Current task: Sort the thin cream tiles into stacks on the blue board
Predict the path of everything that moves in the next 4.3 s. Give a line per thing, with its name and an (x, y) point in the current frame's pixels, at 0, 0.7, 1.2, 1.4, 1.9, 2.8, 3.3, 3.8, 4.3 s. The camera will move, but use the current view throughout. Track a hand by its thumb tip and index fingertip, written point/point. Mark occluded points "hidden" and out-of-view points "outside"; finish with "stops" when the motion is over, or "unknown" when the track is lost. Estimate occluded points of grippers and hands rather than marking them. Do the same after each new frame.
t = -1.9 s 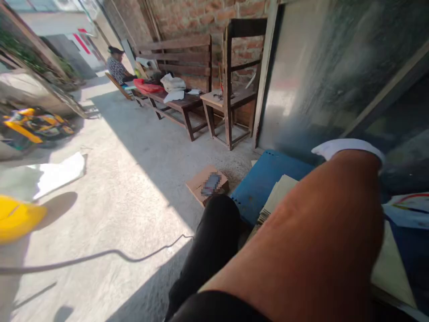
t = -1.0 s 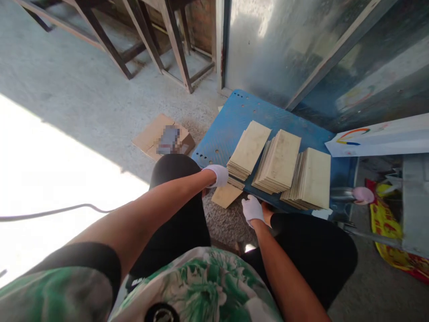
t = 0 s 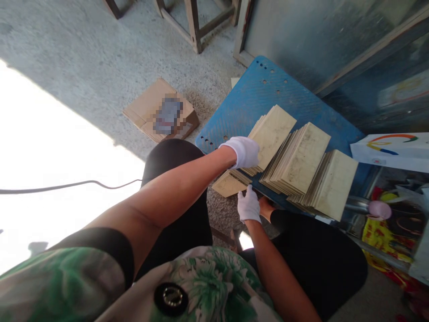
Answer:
thin cream tile: (228, 185) (224, 190) (251, 177) (271, 159) (273, 150) (276, 137) stops
left hand: (258, 163)/(252, 156) (254, 166)/(250, 160) (272, 171)/(266, 163) (281, 151)/(272, 157) unknown
right hand: (241, 192)/(248, 186) (232, 196)/(232, 195) (282, 169)/(280, 170) (319, 143)/(309, 141) (340, 132)/(322, 140) (372, 133)/(344, 143) (344, 136)/(329, 142) (338, 138)/(329, 139) (349, 134)/(333, 140)

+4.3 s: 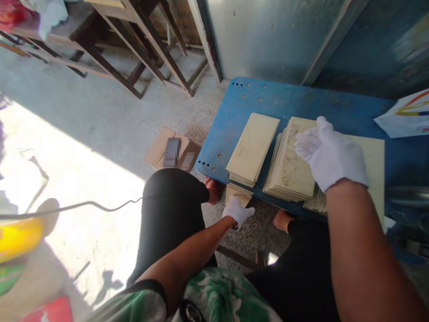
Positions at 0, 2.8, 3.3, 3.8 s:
thin cream tile: (237, 198) (245, 188) (243, 173) (241, 159)
left hand: (254, 210)/(239, 200) (243, 172)/(235, 179) unknown
right hand: (321, 119)/(307, 131) (278, 161)/(275, 159) unknown

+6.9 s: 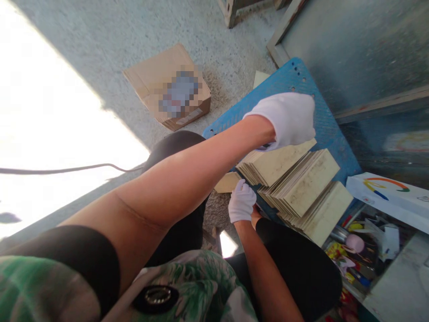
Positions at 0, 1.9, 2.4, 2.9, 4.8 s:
thin cream tile: (227, 183) (286, 197) (285, 186) (293, 168) (285, 160)
left hand: (309, 136)/(301, 128) (329, 186)/(309, 182) unknown
right hand: (237, 190)/(243, 180) (346, 186)/(348, 184) (267, 182)/(302, 186) (272, 166)/(305, 162) (250, 190)/(254, 188)

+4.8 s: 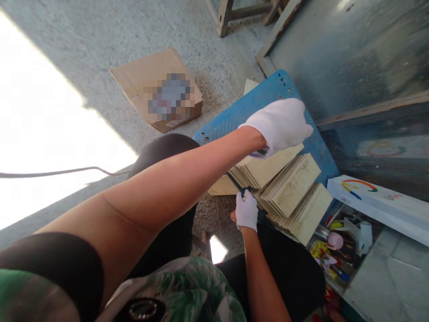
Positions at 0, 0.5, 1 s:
right hand: (241, 193)/(244, 192) (229, 196)/(232, 196) (228, 195)/(229, 198)

